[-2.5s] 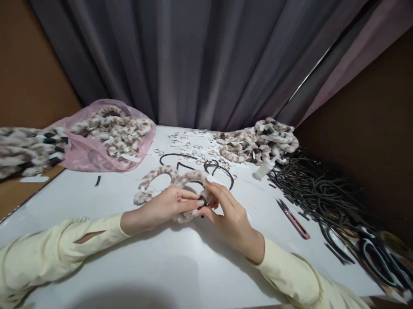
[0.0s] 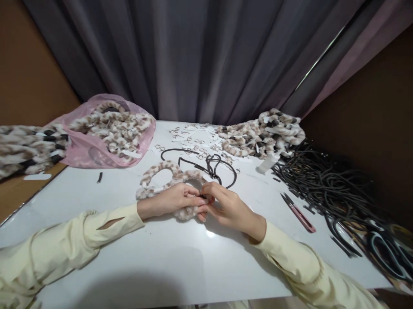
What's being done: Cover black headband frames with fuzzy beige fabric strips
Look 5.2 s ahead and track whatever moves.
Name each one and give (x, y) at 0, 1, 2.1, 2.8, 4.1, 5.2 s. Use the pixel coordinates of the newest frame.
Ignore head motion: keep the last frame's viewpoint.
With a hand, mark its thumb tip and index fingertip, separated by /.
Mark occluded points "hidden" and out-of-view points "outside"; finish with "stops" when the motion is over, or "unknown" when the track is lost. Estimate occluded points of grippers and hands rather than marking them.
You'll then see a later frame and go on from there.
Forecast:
fuzzy beige ring with black cord wrap: (190, 195) (188, 190) (186, 187) (185, 186) (183, 183) (182, 183)
small white glue bottle: (267, 164) (267, 164) (267, 164) (267, 165) (227, 180) (225, 181)
left hand: (209, 202)/(209, 209) (204, 185)/(196, 200) (201, 185)/(190, 200) (201, 183)/(195, 199) (198, 177)/(194, 192) (198, 177)/(194, 192)
right hand: (203, 206)/(203, 202) (199, 195)/(208, 207) (202, 195)/(203, 205) (262, 170)/(277, 175) (217, 177)/(227, 180) (215, 179)/(226, 182)

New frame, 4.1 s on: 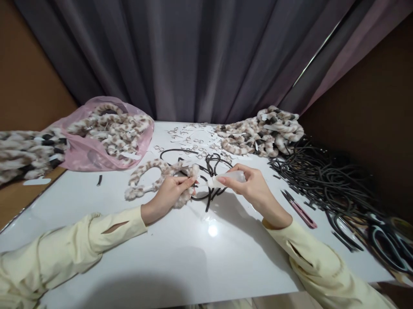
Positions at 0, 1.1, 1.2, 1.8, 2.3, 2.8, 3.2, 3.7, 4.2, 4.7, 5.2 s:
right hand: (217, 177)/(227, 179) (215, 178)/(226, 181) (216, 177)/(227, 180) (218, 175)/(229, 180) (219, 174)/(230, 180) (218, 174)/(229, 182) (219, 174)/(231, 181) (219, 174)/(231, 182) (220, 174)/(233, 182) (219, 174)/(232, 182) (226, 171)/(240, 179)

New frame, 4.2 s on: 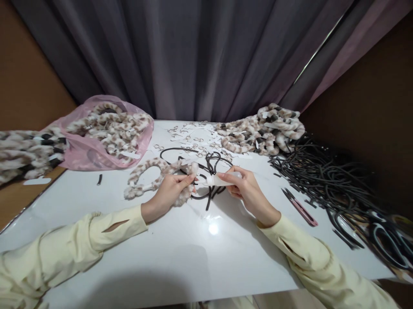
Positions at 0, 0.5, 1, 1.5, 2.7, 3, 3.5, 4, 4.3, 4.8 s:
fuzzy beige ring with black cord wrap: (182, 182) (182, 182) (182, 182) (181, 182) (183, 182) (183, 183) (182, 185) (186, 193) (189, 198) (190, 199)
small white glue bottle: (225, 179) (224, 178) (230, 176) (278, 143) (262, 156) stops
pink-handled thread snips: (300, 208) (300, 208) (300, 208) (300, 208) (300, 208) (300, 205) (299, 209) (225, 220) stops
left hand: (197, 174)/(195, 190) (197, 174)/(194, 190) (197, 174)/(194, 189) (197, 174)/(195, 185) (199, 175)/(195, 184) (198, 174)/(194, 184) (197, 174)/(195, 183) (198, 173)/(202, 183) (200, 179)/(208, 188) (202, 181)/(208, 191)
right hand: (220, 173)/(233, 180) (219, 173)/(232, 180) (226, 169)/(240, 177) (275, 143)/(267, 142) (299, 175)/(306, 180) (290, 203)/(296, 211) (293, 197)/(290, 201) (213, 217)/(225, 222) (209, 219)/(218, 222) (209, 218)/(218, 223)

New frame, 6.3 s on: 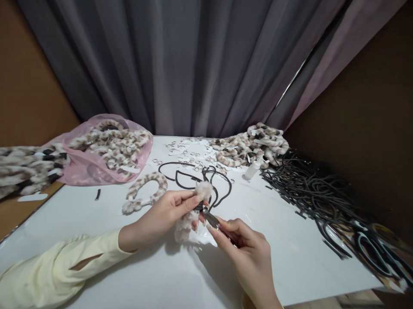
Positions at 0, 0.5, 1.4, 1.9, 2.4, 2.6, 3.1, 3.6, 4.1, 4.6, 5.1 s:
left hand: (204, 196)/(205, 209) (205, 197)/(205, 212) (207, 199)/(201, 212) (202, 196)/(201, 207) (204, 199)/(200, 211) (205, 201)/(197, 213) (202, 199)/(199, 214) (199, 194)/(196, 215) (202, 195)/(198, 214) (201, 195)/(199, 216) (201, 196)/(198, 217)

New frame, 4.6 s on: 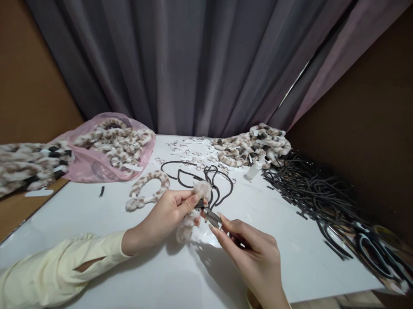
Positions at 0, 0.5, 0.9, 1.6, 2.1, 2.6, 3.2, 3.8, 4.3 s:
fuzzy beige ring with black cord wrap: (192, 212) (192, 211) (190, 208) (190, 204) (192, 206) (193, 208) (190, 207) (192, 209) (192, 210)
pink-handled thread snips: (223, 227) (219, 227) (211, 223) (209, 216) (217, 217) (217, 219) (222, 219) (215, 217) (214, 216)
left hand: (205, 193)/(202, 214) (205, 194)/(201, 215) (201, 195)/(195, 212) (203, 189)/(201, 206) (203, 187)/(203, 204) (206, 192)/(204, 209) (202, 186)/(202, 201) (203, 189)/(209, 204) (204, 187)/(209, 203)
right hand: (219, 228)/(223, 239) (216, 229)/(217, 239) (207, 223)/(209, 238) (203, 217)/(204, 229) (212, 215)/(216, 231) (212, 219)/(220, 237) (218, 217)/(227, 236) (211, 216)/(221, 236) (210, 216)/(220, 238)

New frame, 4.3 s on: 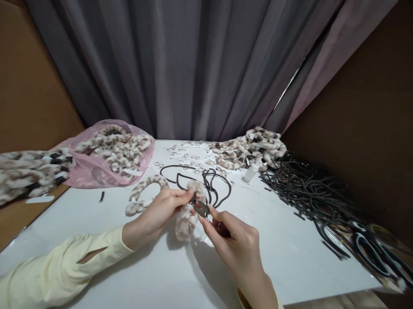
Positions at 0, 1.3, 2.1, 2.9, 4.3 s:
pink-handled thread snips: (210, 217) (207, 211) (206, 210) (205, 208) (208, 210)
left hand: (200, 189)/(206, 204) (196, 187)/(198, 197) (198, 189)/(199, 200) (193, 186)/(199, 193) (188, 189)/(192, 191)
right hand: (207, 217)/(217, 238) (202, 209)/(209, 224) (201, 210)/(208, 225) (200, 209)/(207, 223) (205, 210)/(212, 225)

